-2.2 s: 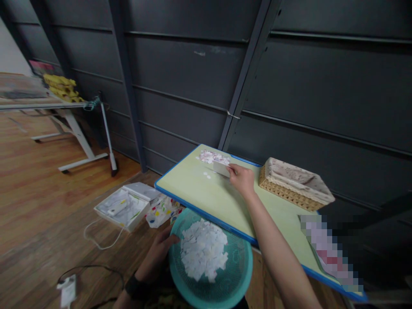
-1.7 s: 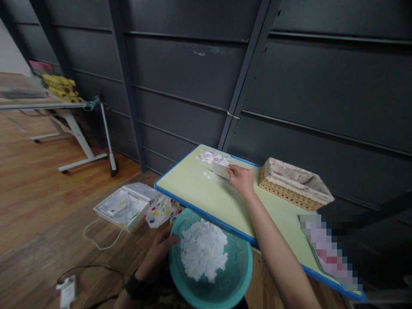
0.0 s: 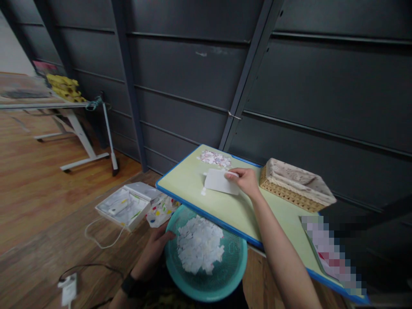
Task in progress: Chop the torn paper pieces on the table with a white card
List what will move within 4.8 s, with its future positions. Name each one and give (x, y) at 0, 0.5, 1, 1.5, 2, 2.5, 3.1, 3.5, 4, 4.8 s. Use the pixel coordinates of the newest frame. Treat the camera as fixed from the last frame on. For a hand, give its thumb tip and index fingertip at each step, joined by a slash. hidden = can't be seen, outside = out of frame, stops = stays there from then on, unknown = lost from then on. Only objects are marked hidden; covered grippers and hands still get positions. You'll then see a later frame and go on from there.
white card: (221, 181) (221, 189) (215, 184) (219, 176) (228, 169) (222, 171) (218, 180) (217, 184) (218, 189) (219, 188)
small white paper scrap: (203, 192) (203, 205) hidden hidden hidden hidden hidden hidden hidden hidden
small white paper scrap: hidden hidden hidden hidden (201, 186) (201, 186) (201, 186) (200, 193) (199, 204) (203, 211)
right hand: (227, 175)/(226, 175) (226, 180)/(225, 180) (223, 177)/(223, 177) (226, 171)/(224, 169) (237, 165)/(236, 164) (229, 169)/(226, 167) (224, 174)/(222, 174) (224, 175)/(222, 175) (223, 178)/(221, 179) (224, 178)/(223, 178)

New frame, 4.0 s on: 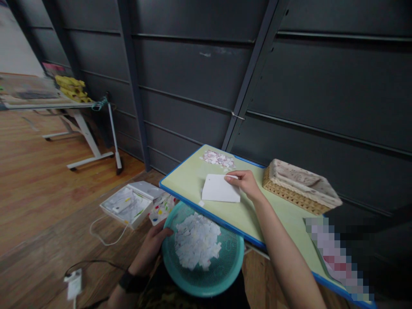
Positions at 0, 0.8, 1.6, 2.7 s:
white card: (221, 189) (222, 188) (236, 167) (225, 173)
small white paper scrap: (202, 203) (206, 211) hidden hidden
right hand: (226, 178)/(225, 179) (227, 178)/(226, 179) (243, 167)/(242, 164) (233, 168)/(231, 166)

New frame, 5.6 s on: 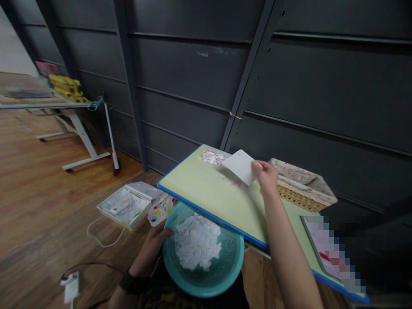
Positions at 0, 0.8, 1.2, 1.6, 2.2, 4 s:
white card: (241, 167) (240, 168) (241, 168) (230, 170) (220, 184) (229, 172)
right hand: (253, 162)/(251, 164) (248, 165)/(248, 165) (247, 167)/(246, 165) (237, 169)/(234, 167) (226, 176)/(224, 179) (237, 171)/(234, 171)

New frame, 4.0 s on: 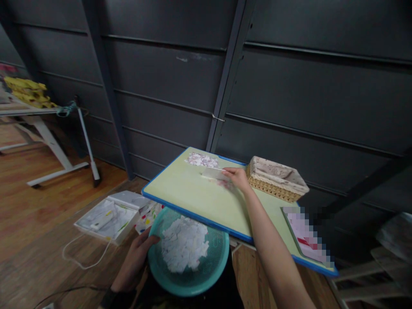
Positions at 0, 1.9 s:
white card: (216, 173) (222, 164)
left hand: (160, 235)/(161, 222) (168, 240)/(170, 234)
right hand: (223, 172)/(221, 172) (231, 162)/(229, 161)

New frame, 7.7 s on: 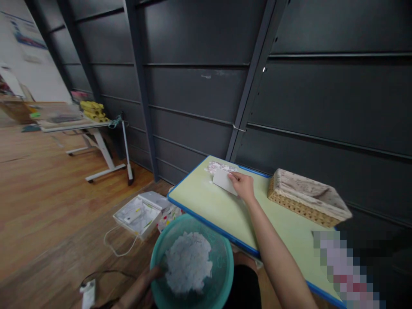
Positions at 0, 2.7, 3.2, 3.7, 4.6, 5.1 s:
white card: (225, 180) (221, 179) (218, 184) (218, 187) (211, 197) (205, 209)
teal plastic basin of torn paper: hidden hidden (191, 268) (190, 267) (190, 259) (190, 258)
small cluster of white paper scraps: (211, 181) (211, 187) (208, 193) (207, 195) (202, 206) hidden
right hand: (231, 175)/(228, 174) (227, 176)/(228, 173) (225, 178)/(225, 177) (224, 182)/(224, 181) (215, 190)/(218, 191) (212, 203)/(212, 199)

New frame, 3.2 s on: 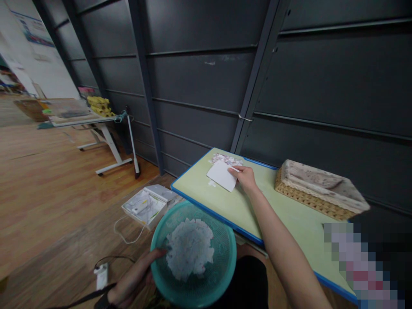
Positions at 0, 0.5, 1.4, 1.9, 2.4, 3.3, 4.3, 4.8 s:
white card: (222, 175) (222, 179) (214, 188) (209, 199) (225, 176) (232, 163) (228, 167) (233, 164)
teal plastic basin of torn paper: (194, 254) (193, 253) (193, 246) (194, 245) (194, 245) (194, 246) stops
small cluster of white paper scraps: (212, 184) (211, 186) (206, 196) hidden hidden hidden hidden hidden
left hand: (168, 249)/(174, 253) (168, 248)/(174, 248) (169, 247)/(176, 247) (170, 247)/(178, 244) stops
right hand: (229, 169)/(229, 168) (228, 173)/(228, 172) (219, 180)/(222, 182) (216, 193)/(215, 190) (231, 171)/(232, 172) (237, 161)/(236, 161) (234, 168)/(233, 164) (240, 163)/(240, 161)

